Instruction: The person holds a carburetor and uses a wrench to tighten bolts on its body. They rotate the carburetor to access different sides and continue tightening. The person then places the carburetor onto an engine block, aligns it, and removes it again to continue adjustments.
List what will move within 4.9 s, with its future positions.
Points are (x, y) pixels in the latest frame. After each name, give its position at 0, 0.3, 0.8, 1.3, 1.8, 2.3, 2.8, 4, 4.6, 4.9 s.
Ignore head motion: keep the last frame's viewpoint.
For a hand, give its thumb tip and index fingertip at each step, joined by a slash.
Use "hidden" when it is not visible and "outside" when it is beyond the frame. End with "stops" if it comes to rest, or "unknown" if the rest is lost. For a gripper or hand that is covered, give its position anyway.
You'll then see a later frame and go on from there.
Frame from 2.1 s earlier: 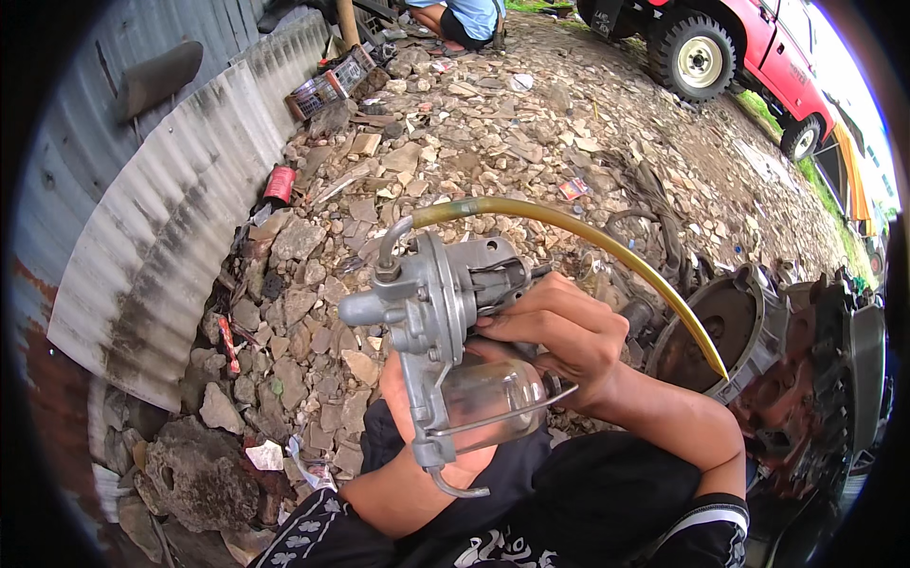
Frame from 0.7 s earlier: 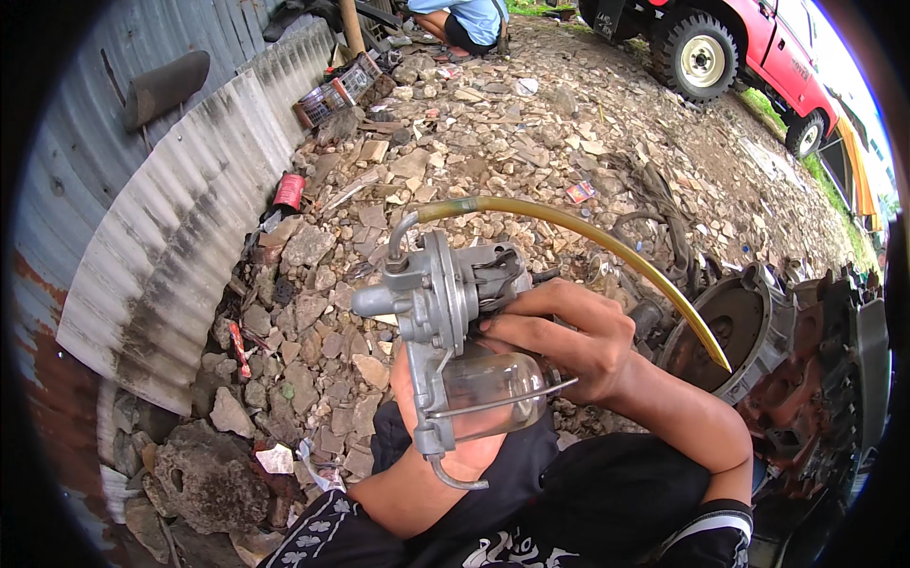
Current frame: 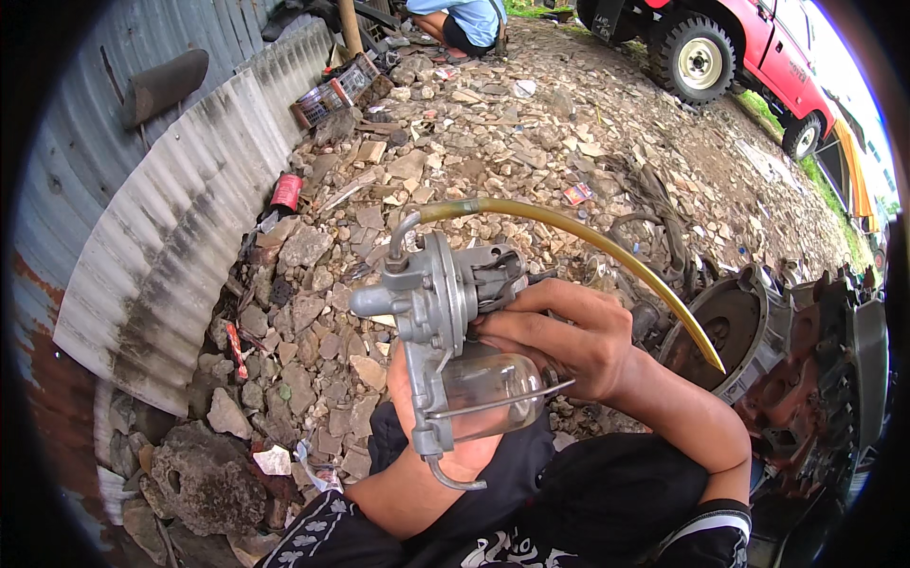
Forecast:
metal carburetor with glass bowl and yellow hose: (449, 317) (447, 319) (445, 317) (440, 315) (458, 309) (464, 307) (451, 307) (463, 304) (463, 306) (473, 316)
left hand: (410, 322)/(463, 299) (403, 326)/(455, 307) (415, 335)/(461, 311) (405, 322)/(457, 286) (416, 333)/(465, 309) (430, 315)/(482, 290) (419, 308)/(475, 283) (445, 322)/(485, 292) (437, 323)/(477, 305) (424, 324)/(474, 303)
right hand: (495, 350)/(491, 326) (490, 349)/(499, 322) (481, 359)/(486, 268) (483, 337)/(495, 265) (484, 355)/(501, 264) (494, 351)/(504, 268) (496, 355)/(505, 265) (498, 345)/(525, 271) (496, 357)/(516, 261) (499, 366)/(513, 262)

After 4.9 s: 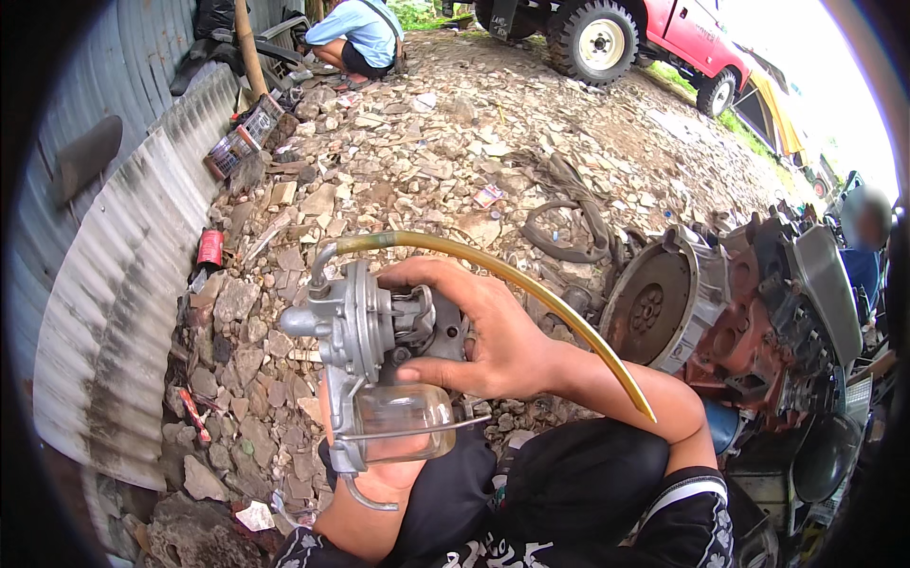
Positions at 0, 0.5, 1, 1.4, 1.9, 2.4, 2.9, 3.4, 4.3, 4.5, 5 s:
metal carburetor with glass bowl and yellow hose: (373, 341) (361, 343) (373, 344) (377, 345) (378, 345) (389, 347) (389, 344) (397, 351) (401, 366) (401, 366) (409, 378)
left hand: (336, 357)/(376, 328) (332, 359)/(372, 326) (342, 356)/(378, 327) (341, 363)/(379, 337) (349, 356)/(388, 333) (356, 342)/(399, 326) stops
right hand: (403, 384)/(391, 284) (402, 383)/(390, 295) (405, 383)/(398, 289) (400, 383)/(402, 290) (409, 386)/(411, 297) (412, 393)/(414, 291) (409, 387)/(422, 289) (418, 395)/(423, 298) (419, 403)/(420, 303) stops

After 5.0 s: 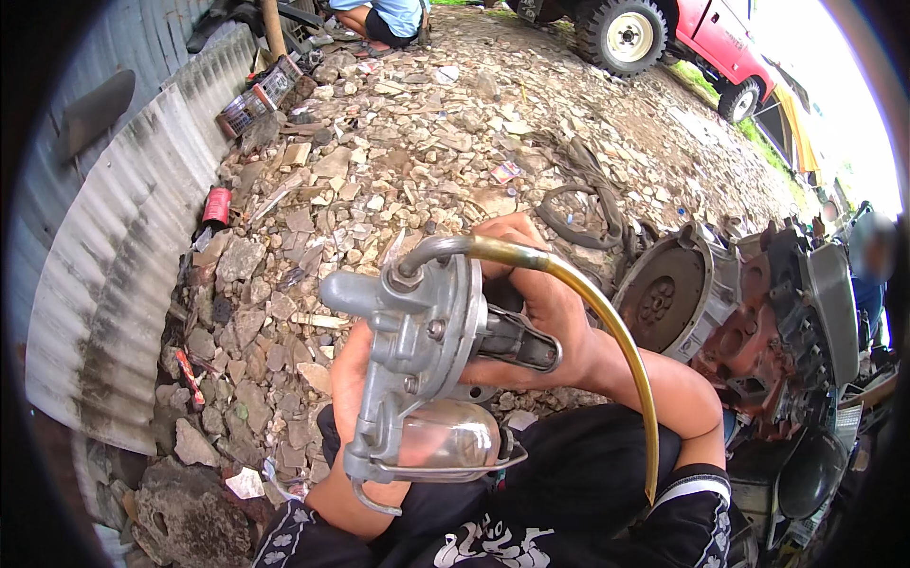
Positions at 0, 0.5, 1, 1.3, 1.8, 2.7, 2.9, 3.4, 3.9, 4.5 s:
metal carburetor with glass bowl and yellow hose: (434, 345) (443, 361) (453, 359) (447, 362) (433, 358) (395, 340) (397, 344) (370, 363) (377, 378) (393, 397)
left hand: (371, 310)/(420, 295) (362, 318)/(414, 292) (352, 313)/(405, 294) (352, 319)/(414, 276) (358, 328)/(408, 297) (326, 309)/(382, 279) (337, 309)/(392, 285) (319, 327)/(364, 306) (302, 344)/(344, 324) (319, 353)/(366, 326)
right hand: (444, 372)/(455, 267) (452, 374)/(447, 284) (462, 351)/(465, 283) (466, 382)/(458, 293) (448, 363)/(460, 294) (433, 369)/(426, 284) (437, 370)/(435, 284) (419, 363)/(407, 290) (436, 404)/(426, 321) (431, 399)/(434, 334)

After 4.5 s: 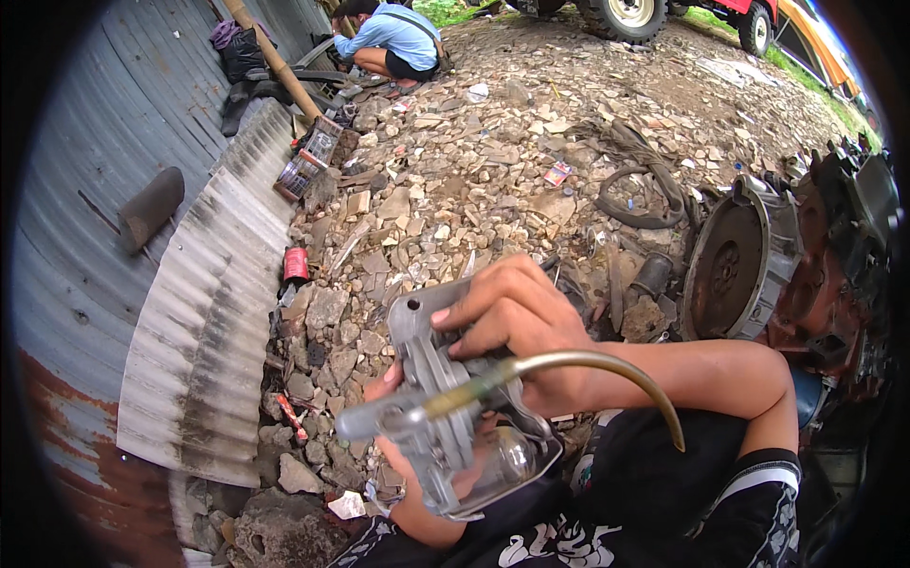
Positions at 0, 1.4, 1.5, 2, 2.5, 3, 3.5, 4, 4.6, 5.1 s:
metal carburetor with glass bowl and yellow hose: (444, 405) (430, 330) (432, 329) (439, 359) (450, 389) (516, 364) (512, 367) (480, 374) (402, 348) (384, 349)
left hand: (384, 375)/(425, 347) (389, 360)/(424, 329) (389, 363)/(424, 333) (408, 351)/(441, 325) (410, 362)/(438, 341) (433, 356)/(467, 313) (429, 363)/(458, 310) (450, 380)/(452, 325) (382, 346)/(423, 307) (361, 349)/(402, 309)
right hand: (467, 402)/(453, 346) (456, 359)/(471, 296) (458, 359)/(476, 294) (471, 372)/(460, 294) (475, 384)/(469, 323) (503, 374)/(495, 303) (501, 372)/(505, 309) (499, 380)/(490, 318) (462, 369)/(442, 299) (429, 371)/(424, 295)

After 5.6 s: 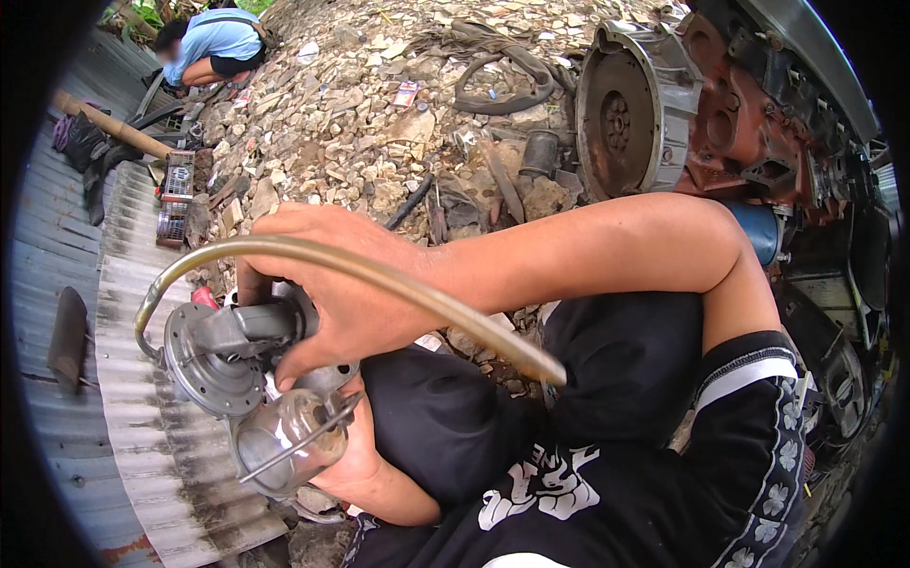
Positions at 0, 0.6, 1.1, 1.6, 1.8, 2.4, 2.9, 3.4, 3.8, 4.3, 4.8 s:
metal carburetor with glass bowl and yellow hose: (249, 358) (253, 368) (273, 367) (308, 366) (307, 370) (298, 367) (285, 383) (238, 378) (207, 367) (204, 384) (208, 371)
left hand: (228, 378)/(243, 318) (239, 368)/(256, 306) (258, 330)/(281, 269) (283, 370)/(295, 318) (275, 377)/(287, 318) (267, 383)/(277, 318) (243, 384)/(250, 313) (218, 387)/(234, 297) (201, 372)/(226, 301) (200, 388)/(219, 326) (197, 380)/(220, 312)
right hand: (291, 369)/(249, 295) (304, 369)/(254, 300) (318, 356)/(262, 297) (327, 364)/(274, 313) (329, 366)/(278, 316) (323, 368)/(269, 305) (323, 372)/(262, 307) (439, 148)/(438, 153) (526, 224)/(527, 225) (551, 237)/(556, 236) (550, 238)/(551, 232)

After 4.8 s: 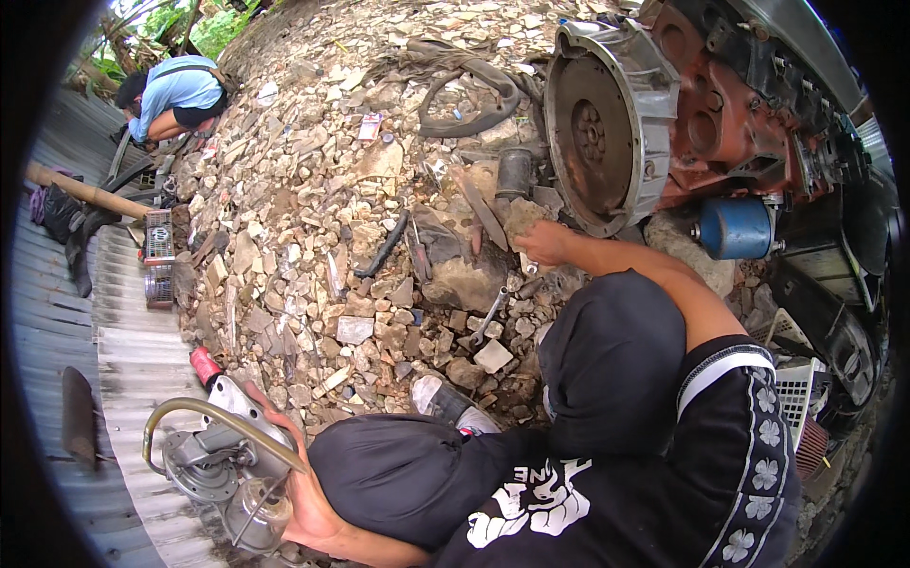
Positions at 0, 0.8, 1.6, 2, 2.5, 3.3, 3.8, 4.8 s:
metal carburetor with glass bowl and yellow hose: (220, 461) (222, 474) (293, 535) (352, 530) (387, 536) (353, 518) (345, 523) (387, 515)
silver wrench: (530, 261) hidden (423, 277) hidden hidden hidden hidden outside
left hand: (212, 473)/(219, 402) (233, 490)/(241, 411) (249, 517)/(237, 456) (277, 539)/(308, 428) (317, 532)/(315, 448) (279, 506)/(287, 433) (273, 512)/(284, 431) (312, 495)/(311, 436)
right hand: (536, 257)/(536, 250) (499, 266)/(484, 255) (459, 249)/(456, 235) (245, 376)/(183, 347) (358, 453)/(308, 471) (329, 455)/(315, 432) (331, 456)/(320, 422) (374, 446)/(365, 395)

